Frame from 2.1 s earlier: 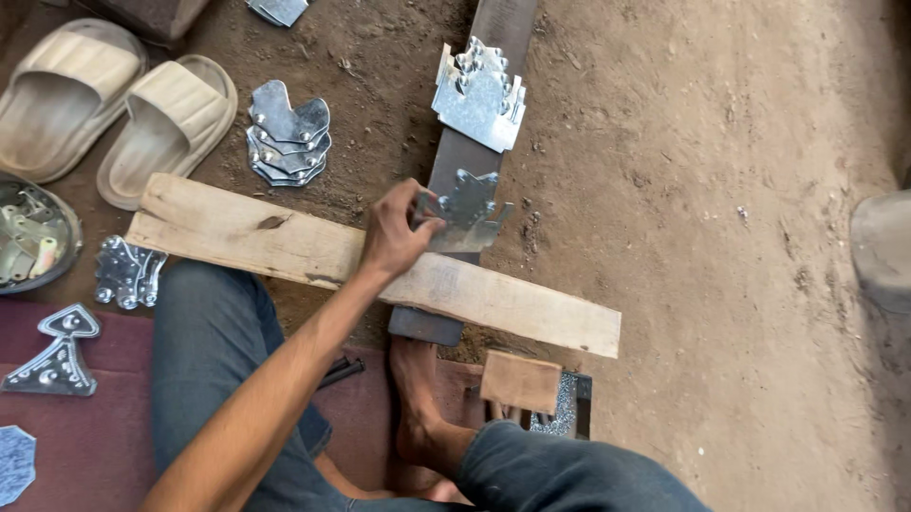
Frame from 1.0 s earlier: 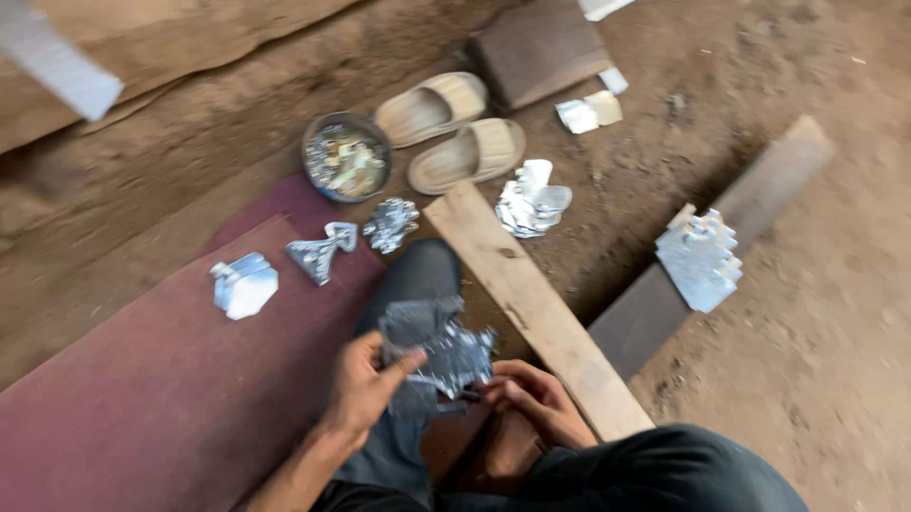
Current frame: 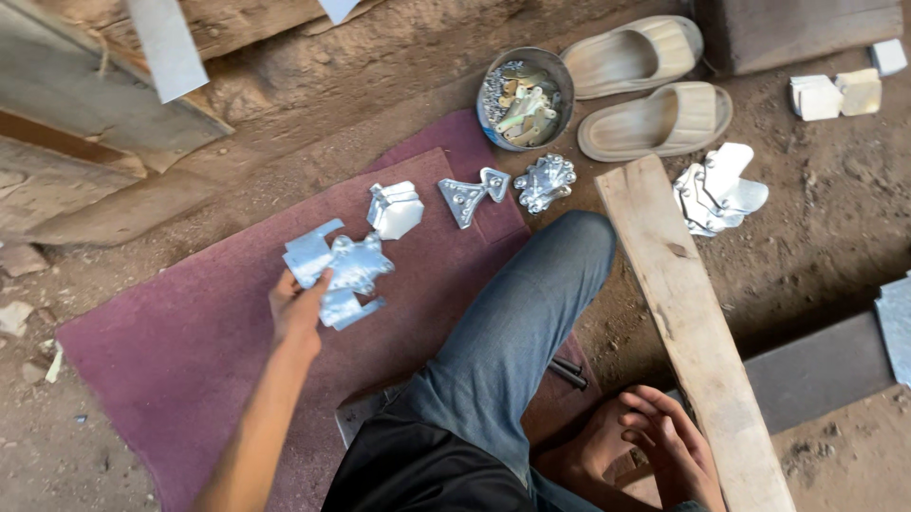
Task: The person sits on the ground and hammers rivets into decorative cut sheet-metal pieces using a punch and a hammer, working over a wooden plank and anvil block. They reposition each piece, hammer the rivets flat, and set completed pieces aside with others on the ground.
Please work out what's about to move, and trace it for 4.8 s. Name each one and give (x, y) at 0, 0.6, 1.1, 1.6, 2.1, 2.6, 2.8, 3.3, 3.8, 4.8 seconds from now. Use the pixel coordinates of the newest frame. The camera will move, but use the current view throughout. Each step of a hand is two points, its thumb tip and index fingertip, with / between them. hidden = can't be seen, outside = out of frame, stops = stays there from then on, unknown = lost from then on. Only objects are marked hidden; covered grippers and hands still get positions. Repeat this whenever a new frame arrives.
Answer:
embossed sheet-metal plate: (339, 274) (318, 256) (427, 279) hidden hidden hidden hidden hidden hidden hidden
embossed sheet-metal plate: (898, 330) (898, 330) (898, 330) outside (797, 388) (825, 406) stops
left hand: (333, 274)/(323, 264) (307, 257)/(255, 255) (647, 294)/(647, 269) (873, 390)/outside (760, 450)/(792, 394) (552, 373)/(558, 355) (544, 382)/(549, 365) (548, 394)/(554, 378) (592, 391)/(598, 375) (856, 423)/(864, 426)
right hand: (669, 420)/(645, 390) (673, 413)/(652, 385) (643, 438)/(634, 420) (543, 468)/(542, 460) (551, 483)/(557, 473) outside outside outside outside outside

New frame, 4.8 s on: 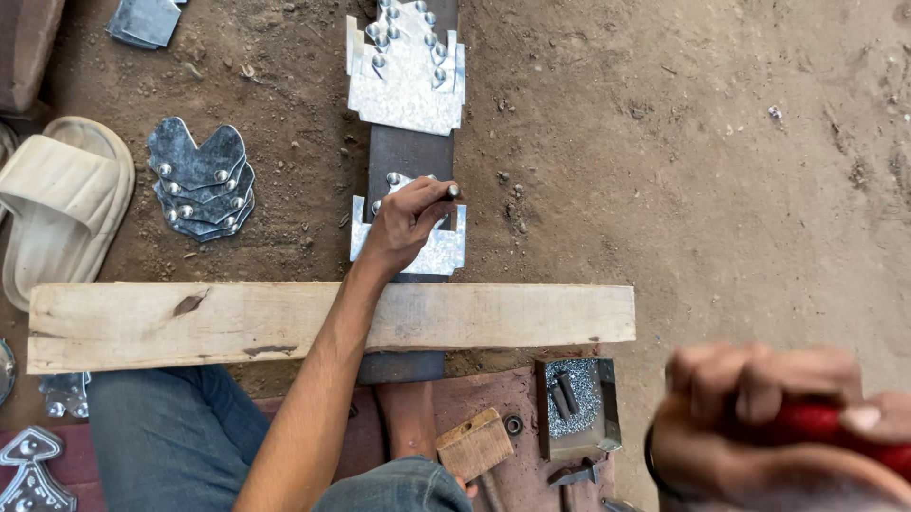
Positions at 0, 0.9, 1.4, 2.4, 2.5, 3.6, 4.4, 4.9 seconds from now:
embossed sheet-metal plate: (420, 242) (420, 242) (420, 242) (420, 242) (420, 242) (426, 228) (411, 271) (402, 272)
large red-handled hammer: (833, 427) (832, 326) (542, 245) (644, 266) (718, 381) hidden (521, 392) hidden
steel punch: (448, 195) (438, 158) (382, 134) (375, 176) (378, 178) (362, 200) (345, 227) (342, 218)
left hand: (451, 200)/(460, 192) (440, 167)/(448, 151) (394, 149)/(399, 131) (378, 188)/(385, 172) (382, 192)/(389, 176) (401, 216)/(381, 213) (386, 244)/(353, 237) (380, 250)/(344, 229)
right hand: (801, 447)/(753, 387) (772, 346)/(683, 320) (545, 317)/(531, 331) (586, 379)/(555, 356) (675, 400)/(626, 362) (467, 375)/(499, 345) (429, 290)/(462, 281) (424, 298)/(450, 247)

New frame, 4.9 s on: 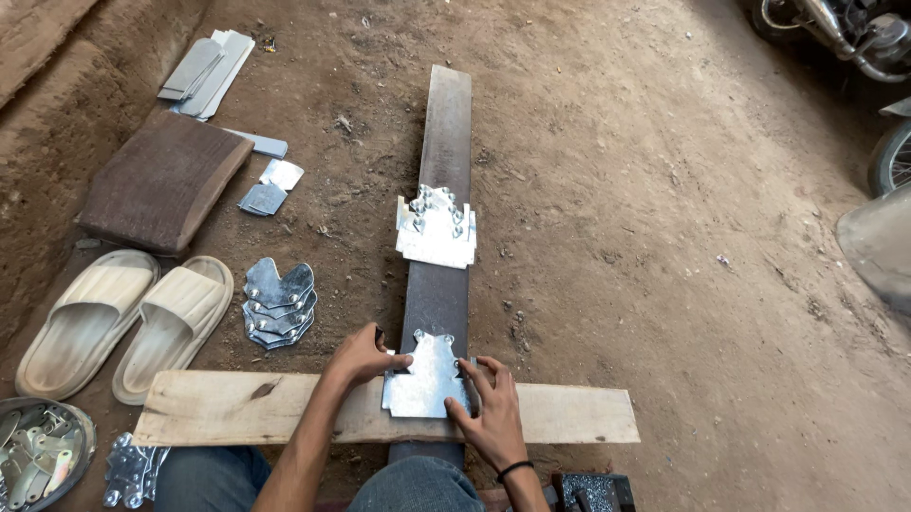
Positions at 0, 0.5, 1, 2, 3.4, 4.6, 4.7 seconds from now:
embossed sheet-metal plate: (428, 380) (428, 393) (428, 393) (426, 369) (427, 406) (435, 401) (436, 401)
light wooden plank: (387, 410) (387, 410) (389, 413) (385, 395) (365, 430) stops
steel punch: (380, 340) (384, 349) (387, 350) (391, 332) (407, 342) (413, 359) (413, 358)
left hand: (409, 366)/(380, 350) (407, 381)/(384, 361) (413, 375)/(385, 364) (412, 353)/(389, 340) (427, 375)/(415, 334) (430, 380)/(422, 353) (430, 380)/(423, 353)
right hand: (446, 404)/(467, 361) (443, 389)/(461, 372) (442, 390)/(459, 374) (441, 366)/(455, 343) (444, 399)/(457, 374) (453, 434)/(456, 431) (453, 434)/(456, 433)

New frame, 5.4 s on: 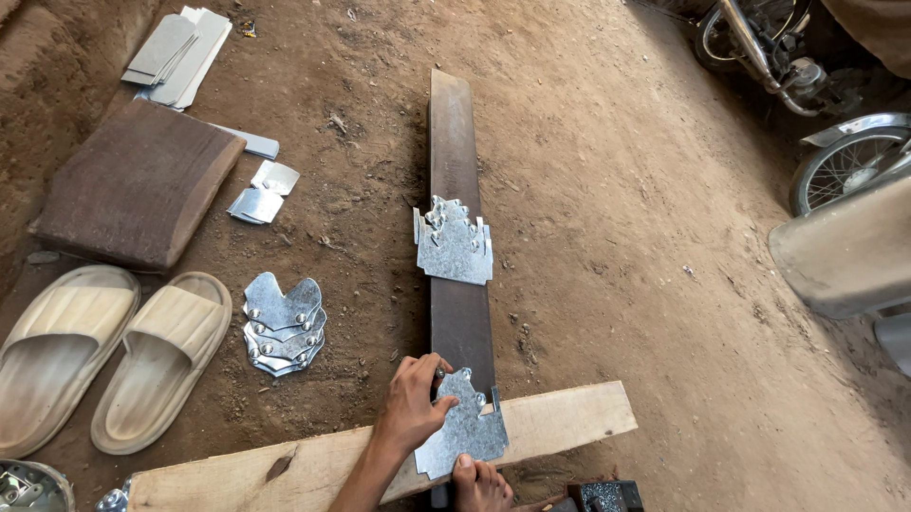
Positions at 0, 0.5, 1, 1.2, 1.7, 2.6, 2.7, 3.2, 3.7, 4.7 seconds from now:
right hand: (460, 460)/(467, 456) (461, 464)/(467, 457) (465, 452)/(468, 452) (467, 450)/(468, 455) (463, 455)/(468, 453) (464, 451)/(468, 450) (464, 450)/(468, 450) (463, 455)/(468, 458) (479, 448)/(488, 448) (468, 461)/(474, 461)

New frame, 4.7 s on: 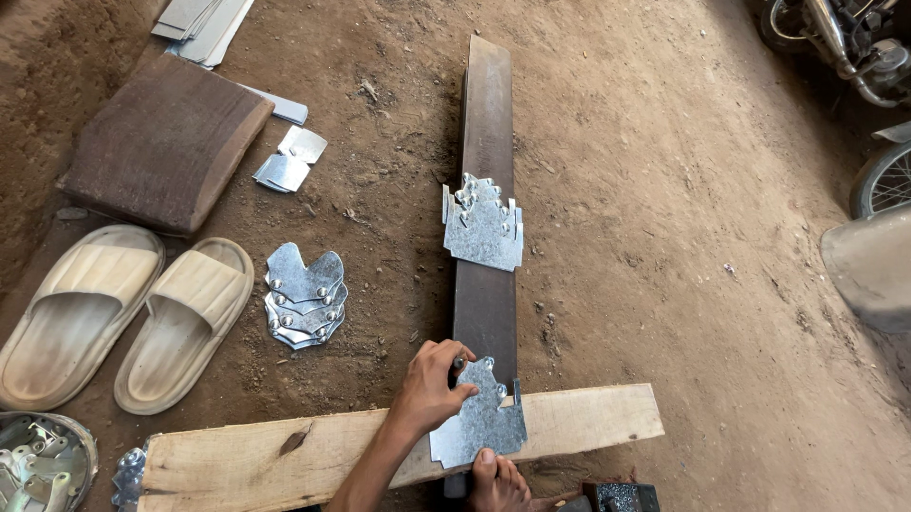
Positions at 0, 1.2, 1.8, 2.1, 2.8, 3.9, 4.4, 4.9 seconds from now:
large red-handled hammer: hidden outside (574, 483) (572, 488) (594, 491) (508, 480) outside outside
steel punch: (457, 368) (522, 372) stops
left hand: (475, 390)/(469, 362) (517, 380)/(530, 370) (512, 380)/(528, 362) (514, 378)/(531, 359) (509, 376)/(524, 366) (510, 374)/(531, 363) stops
right hand: (483, 447)/(489, 449) outside (563, 510)/(550, 506) outside outside outside/(524, 511) outside outside

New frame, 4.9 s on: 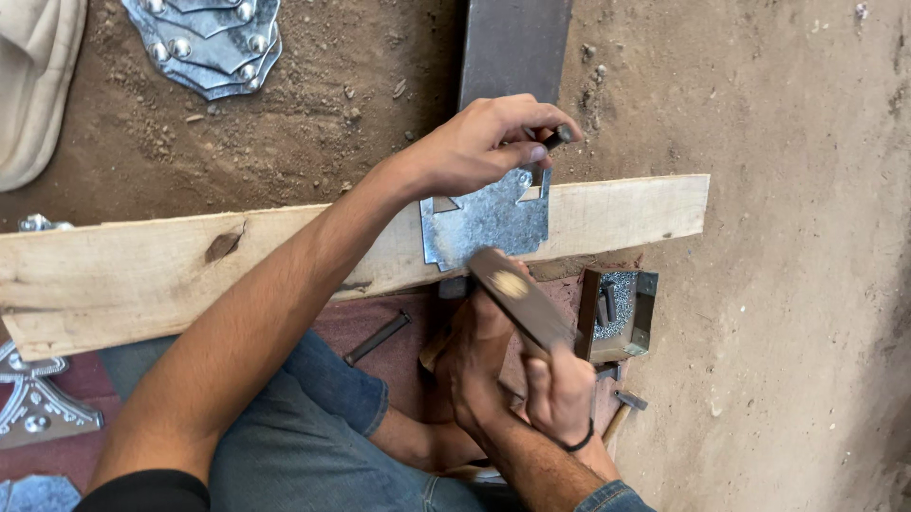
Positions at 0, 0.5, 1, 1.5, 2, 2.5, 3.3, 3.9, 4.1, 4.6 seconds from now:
large red-handled hammer: (530, 324) (607, 349) (589, 302) (614, 294) (586, 283) (863, 453) (778, 276) (710, 291) (777, 386) (627, 282)
steel punch: (554, 139) (558, 140) (560, 128) (548, 151) (555, 177) (556, 180) (559, 186) (561, 192) stops
left hand: (543, 155)/(579, 132) (543, 156)/(582, 131) (551, 150)/(572, 131) (541, 167)/(563, 150) (540, 185)/(569, 167) (543, 186)/(567, 173) (543, 191)/(567, 184) (546, 200)/(567, 189) stops
right hand: (518, 353)/(515, 332) (497, 280)/(500, 274) (580, 334)/(565, 348) (583, 339)/(567, 339) (565, 332)/(551, 344) (487, 278)/(498, 257) (719, 357)/(680, 352) (692, 343)/(653, 348) (728, 354)/(703, 345) (662, 344)/(636, 354)

